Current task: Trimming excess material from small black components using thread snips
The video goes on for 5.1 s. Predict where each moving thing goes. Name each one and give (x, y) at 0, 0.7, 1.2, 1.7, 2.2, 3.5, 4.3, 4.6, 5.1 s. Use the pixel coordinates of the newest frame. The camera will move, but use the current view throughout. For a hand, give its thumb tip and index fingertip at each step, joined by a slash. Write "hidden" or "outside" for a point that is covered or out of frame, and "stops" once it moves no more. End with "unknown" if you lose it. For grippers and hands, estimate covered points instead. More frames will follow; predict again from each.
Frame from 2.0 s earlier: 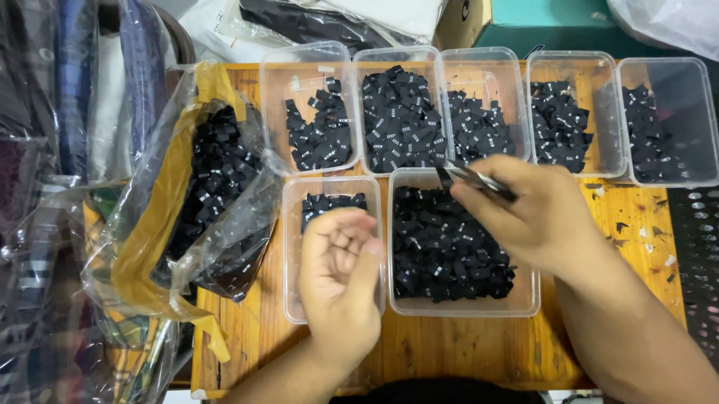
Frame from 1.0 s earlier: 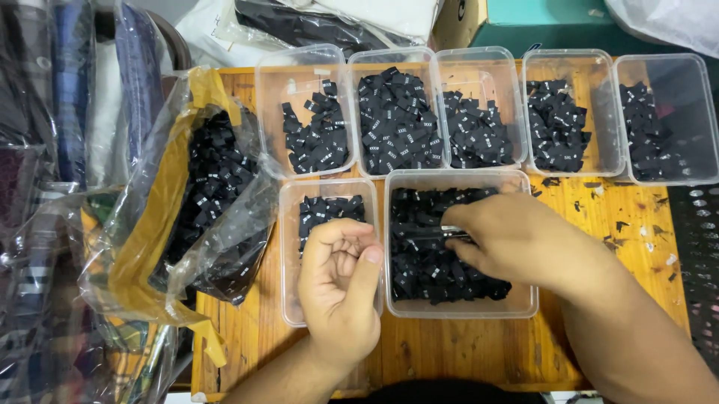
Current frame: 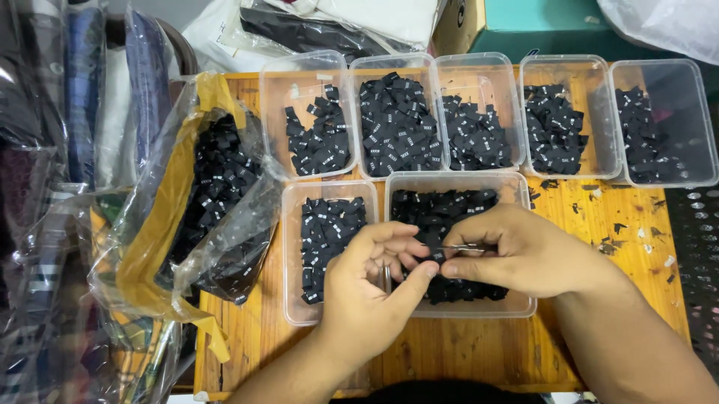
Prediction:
black thread snips: (466, 248) (478, 225) (472, 230) (459, 248) (476, 240) (458, 270) (453, 273) stops
left hand: (432, 266)/(415, 231) (415, 258)/(397, 231) (417, 258)/(400, 235) (412, 255)/(413, 227) (410, 256)/(398, 245) (424, 263)/(421, 258) stops
right hand: (444, 271)/(450, 271) (453, 248)/(453, 248) (449, 252)/(445, 249) (429, 277)/(433, 268) (458, 273)/(451, 255) (469, 268)/(494, 283) (465, 268)/(469, 282) (464, 270)/(463, 282) (467, 269)/(477, 283)

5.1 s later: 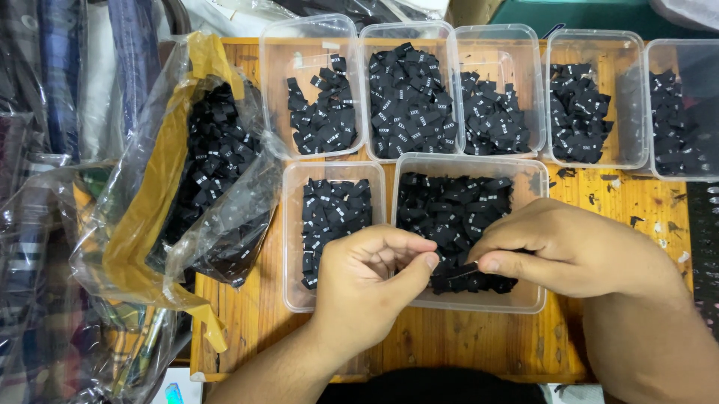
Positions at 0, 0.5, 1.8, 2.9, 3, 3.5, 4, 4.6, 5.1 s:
black thread snips: (470, 270) (469, 265) (480, 260) (494, 248) (499, 227) (484, 231) (471, 255) (469, 263) (468, 263)
small black size label: hidden hidden hidden (448, 261) (442, 258) (431, 239) (421, 233) (426, 243) (427, 245)
left hand: (435, 256)/(434, 251) (433, 253)/(432, 248) (426, 248)/(424, 226) (445, 265)/(443, 260) (439, 259)/(429, 259) (424, 244)/(430, 233) (417, 240)/(416, 240) (421, 247)/(423, 247) (424, 252)/(424, 251)
right hand: (486, 265)/(494, 279) (486, 261)/(480, 273) (497, 254)/(481, 263) (462, 268)/(463, 254) (484, 239)/(467, 230) (474, 251)/(464, 225) (466, 267)/(457, 241) (460, 278)/(449, 252) (458, 275)/(443, 249)

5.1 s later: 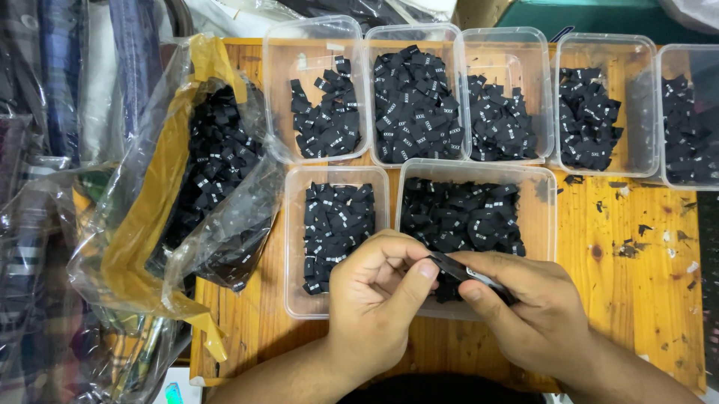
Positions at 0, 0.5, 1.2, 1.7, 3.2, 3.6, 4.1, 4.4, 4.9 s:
black thread snips: (474, 276) (475, 277) (480, 279) (482, 279) (482, 283) (482, 282) (487, 283) (492, 280) (485, 281)
small black size label: (433, 258) (433, 259) (437, 261) (440, 263) stops
left hand: (430, 265)/(429, 264) (431, 266)/(431, 266) (435, 266)/(433, 268) (437, 268)/(439, 271) stops
right hand: (464, 288)/(448, 260) (464, 289)/(447, 260) (469, 289)/(454, 267) (472, 292)/(456, 264) (469, 297)/(455, 269) (469, 297)/(457, 269) (474, 296)/(459, 271) (481, 293)/(462, 268) (472, 296)/(460, 268)

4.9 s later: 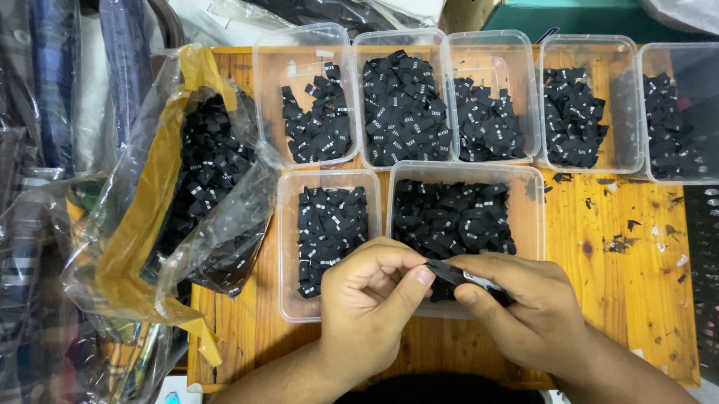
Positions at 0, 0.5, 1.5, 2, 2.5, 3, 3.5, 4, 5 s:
black thread snips: (471, 278) (479, 277) (501, 267) (526, 243) (564, 237) (705, 148) outside (486, 233) (546, 230)
small black size label: (429, 264) (431, 263) (447, 282) (469, 261) (499, 252) (643, 130) hidden hidden hidden
left hand: (427, 268)/(426, 271) (429, 270)/(427, 269) (449, 287)/(448, 255) (445, 278)/(442, 263) (442, 275)/(414, 301) (451, 294)/(449, 298) (419, 275)/(417, 274) (407, 266)/(404, 263) (453, 280)/(463, 260)
right hand: (459, 294)/(447, 267) (469, 283)/(454, 266) (463, 279)/(468, 284) (494, 254)/(490, 267) (524, 247)/(517, 252) (668, 133)/(668, 144) (693, 125)/(710, 146) (505, 238)/(497, 223) (502, 242)/(492, 241)

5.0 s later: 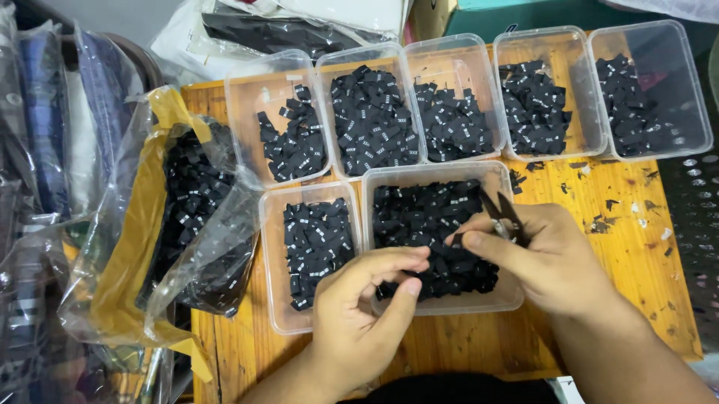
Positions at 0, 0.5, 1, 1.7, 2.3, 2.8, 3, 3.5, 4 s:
black thread snips: (507, 222) (464, 255) (442, 274) (437, 283) (436, 283) (436, 283) (435, 282) (441, 277) (454, 264)
small black size label: (453, 241) (403, 261) (394, 276) (395, 282) (393, 281) (393, 282) (393, 282) (398, 275) (394, 265)
left hand: (415, 280)/(421, 260) (405, 277)/(400, 259) (389, 277)/(392, 285) (398, 282)/(399, 287) (396, 281)/(398, 286) (396, 281)/(398, 286) (396, 281)/(398, 288) (398, 279)/(398, 287) (395, 276)/(394, 256)
right hand: (468, 238)/(460, 238) (455, 266)/(433, 238) (450, 285)/(428, 270) (438, 295)/(421, 277) (434, 298)/(425, 282) (434, 300)/(425, 281) (434, 299)/(425, 281) (441, 288)/(431, 278) (456, 273)/(440, 263)

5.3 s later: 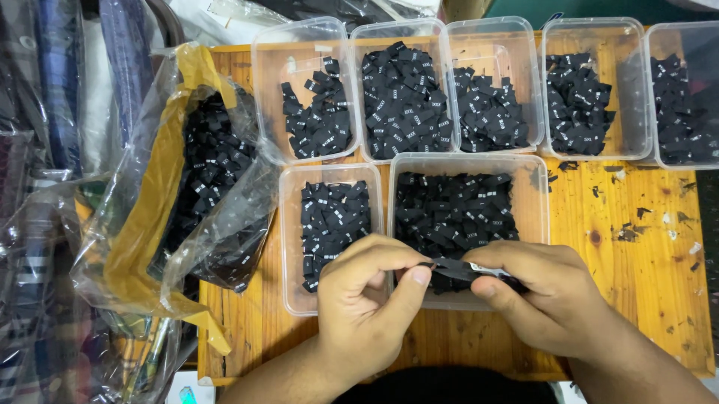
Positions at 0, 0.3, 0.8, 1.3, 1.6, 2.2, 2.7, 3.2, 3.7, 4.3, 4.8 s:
black thread snips: (476, 272) (474, 272) (474, 270) (481, 266) (492, 238) (533, 239) (577, 240) (543, 236) (514, 252) (463, 260) (459, 276)
small black size label: (426, 265) (425, 265) (427, 265) (430, 265) hidden hidden hidden (456, 260) (441, 280) (417, 250) (421, 264)
left hand: (423, 265)/(428, 268) (425, 267)/(427, 270) (426, 267)/(429, 270) (426, 268)/(433, 267) (422, 263)/(415, 242) (426, 261)/(451, 237) (430, 272)/(450, 234) (440, 282)/(454, 235) (453, 284)/(464, 267) (412, 259)/(404, 248) (417, 272)/(400, 246)
right hand: (478, 286)/(464, 268) (478, 286)/(464, 269) (477, 284)/(464, 269) (481, 278)/(470, 267) (500, 245)/(470, 246) unknown

